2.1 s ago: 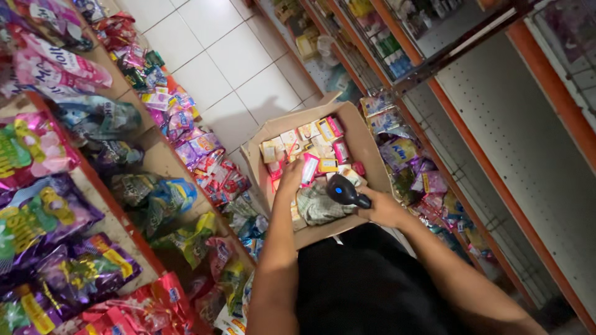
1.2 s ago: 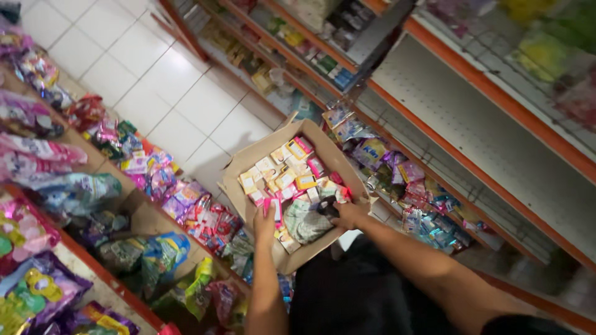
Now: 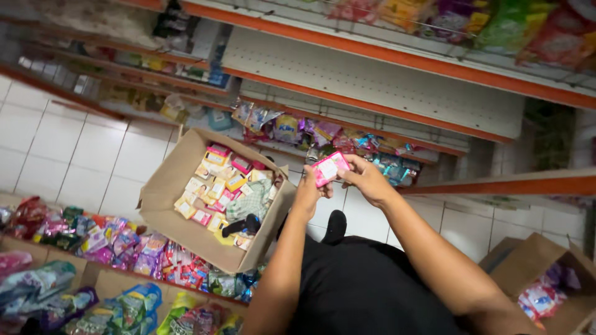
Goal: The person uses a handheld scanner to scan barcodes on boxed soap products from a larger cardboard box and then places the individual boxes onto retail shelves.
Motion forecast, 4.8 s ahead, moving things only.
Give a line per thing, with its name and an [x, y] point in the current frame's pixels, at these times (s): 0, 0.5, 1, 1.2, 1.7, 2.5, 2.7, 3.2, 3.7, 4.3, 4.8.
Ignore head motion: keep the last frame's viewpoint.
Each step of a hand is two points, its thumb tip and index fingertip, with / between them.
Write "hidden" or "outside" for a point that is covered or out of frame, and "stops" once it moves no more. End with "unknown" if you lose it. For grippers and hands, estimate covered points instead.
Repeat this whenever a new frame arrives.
black handheld barcode scanner: [242, 226] [242, 226] [242, 226] [242, 226] [242, 226] [252, 206] [256, 210] [246, 183] [257, 170] [252, 184] [244, 191]
pink soap box: [330, 168] [286, 166] [262, 71] [262, 50] [253, 43] [259, 45] [260, 46] stops
pink soap box: hidden hidden hidden hidden [212, 180] [212, 180] [212, 180] [211, 188] [194, 185] [171, 190] [173, 194]
left hand: [308, 165]/[331, 175] [266, 172]/[277, 161] [239, 187]/[240, 188] [230, 208]/[232, 209] [211, 203]/[206, 205] [231, 196]/[227, 200] [236, 189]/[225, 194] [220, 195]/[216, 197] [205, 193]/[201, 191] [176, 194]/[180, 188] [173, 192]/[182, 188]
right hand: [341, 172]/[336, 160] [295, 168]/[286, 160] [270, 81]/[275, 71] [266, 54]/[271, 49] [262, 43]/[268, 38] [250, 215]/[260, 204] [254, 219]/[265, 204] [240, 182]/[239, 165] [241, 181]/[252, 170] [244, 188]/[243, 178] [228, 196]/[220, 188]

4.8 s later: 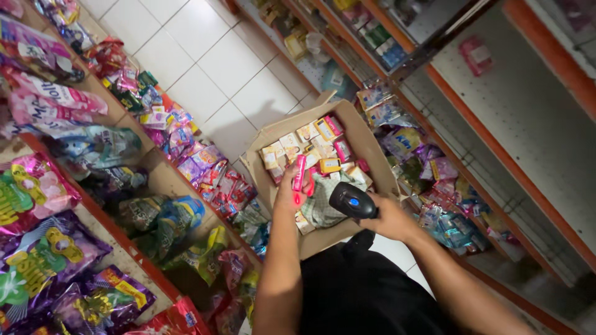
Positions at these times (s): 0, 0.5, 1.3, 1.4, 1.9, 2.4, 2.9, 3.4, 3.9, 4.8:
black handheld barcode scanner: [352, 201] [361, 220] [363, 224] [363, 224] [348, 215] [354, 214] [354, 214] [354, 214] [354, 214] [364, 208]
pink soap box: [300, 174] [315, 195] [327, 206] [326, 207] [306, 203] [374, 169] [464, 133] [490, 59] [471, 76] [471, 76]
left hand: [296, 166]/[303, 166] [310, 189]/[326, 191] [323, 191]/[347, 200] [322, 193]/[346, 203] [308, 196]/[310, 192] [368, 169]/[362, 157] [421, 153]/[425, 146] [361, 174]/[360, 174] [310, 209]/[308, 209] [314, 174]/[305, 175]
right hand: [360, 224]/[354, 206] [372, 258]/[369, 236] [381, 268]/[378, 239] [382, 269]/[379, 240] [360, 242]/[363, 227] [378, 185]/[388, 161] [461, 146]/[475, 128] [497, 68]/[508, 54] [352, 195]/[357, 185] [362, 218]/[359, 204]

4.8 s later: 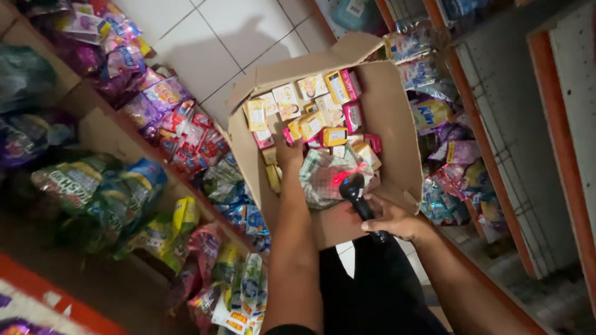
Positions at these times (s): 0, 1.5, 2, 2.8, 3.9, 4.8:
black handheld barcode scanner: [359, 197] [335, 231] [392, 331] [392, 331] [330, 197] [374, 179]
pink soap box: [290, 136] [312, 230] [393, 235] [517, 74] [584, 54] [584, 54]
left hand: [299, 142]/[287, 140] [299, 226]/[311, 212] [370, 216]/[391, 216] [311, 221]/[310, 217] [284, 208]/[278, 203] [281, 129]/[261, 133]
right hand: [364, 226]/[359, 200] [339, 238]/[337, 216] [416, 239]/[409, 210] [510, 94]/[527, 84] [335, 197]/[343, 188] [368, 203]/[373, 196]

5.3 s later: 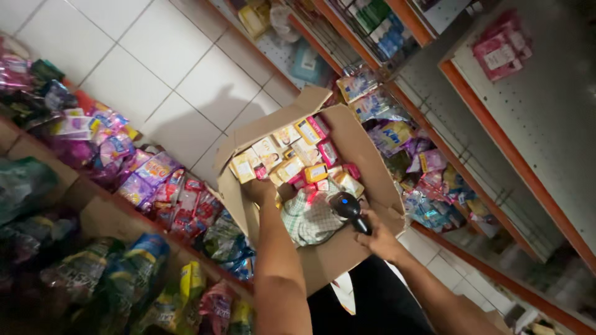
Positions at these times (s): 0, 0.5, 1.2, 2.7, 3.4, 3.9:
black handheld barcode scanner: [349, 210] [342, 227] [344, 260] [306, 242] stops
pink soap box: [262, 173] [288, 204] [292, 205] [440, 131] [449, 67] [455, 56]
left hand: [268, 174]/[258, 172] [276, 190]/[298, 193] [283, 201]/[297, 196] [422, 190]/[411, 172] [463, 110]/[444, 78] [428, 161]/[393, 132]
right hand: [354, 235]/[357, 217] [351, 248]/[349, 232] [361, 279]/[355, 249] [473, 175]/[483, 153] [467, 95]/[489, 65] [482, 162]/[487, 147]

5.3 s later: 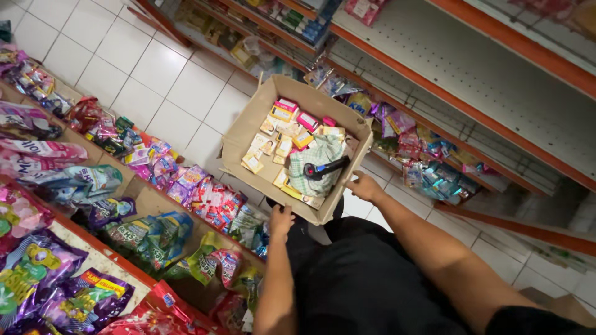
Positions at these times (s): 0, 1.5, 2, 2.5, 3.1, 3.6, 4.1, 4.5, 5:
black handheld barcode scanner: [324, 168] [314, 174] [332, 189] [309, 179] [272, 162] [295, 177] [304, 181] stops
pink soap box: [286, 105] [286, 105] [313, 102] [271, 116] [251, 117] [240, 112] [267, 103] [282, 95] outside
large open cardboard box: [296, 149] [311, 146] stops
left hand: [289, 203]/[286, 204] [303, 115]/[300, 103] [311, 112]/[304, 102] [270, 117]/[277, 111] [256, 106]/[273, 117] [245, 109]/[251, 106] [268, 109]/[272, 102] [292, 125]/[298, 125] [252, 138]/[256, 139]
right hand: [345, 182]/[355, 172] [309, 175]/[318, 179] [333, 189]/[327, 191] [300, 183]/[312, 175] [254, 171]/[271, 151] [284, 182]/[296, 174] [278, 126]/[285, 119] [283, 107]/[294, 96] outside

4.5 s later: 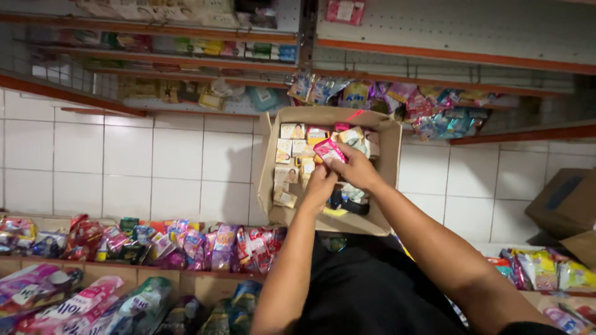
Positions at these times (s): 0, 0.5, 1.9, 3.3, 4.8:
pink soap box: [330, 153] outside hidden hidden hidden
pink soap box: hidden hidden hidden [311, 163] [281, 210]
green checked cloth: [354, 189] [354, 189] [346, 160] [279, 180] [297, 199]
left hand: [338, 169]/[341, 165] [294, 196]/[295, 194] [288, 199]/[285, 196] [263, 181]/[257, 169] [278, 187]/[283, 180]
right hand: [331, 160]/[331, 144] [344, 21]/[341, 1] [326, 179]/[326, 172] [310, 174]/[315, 171] [344, 202]/[351, 199]

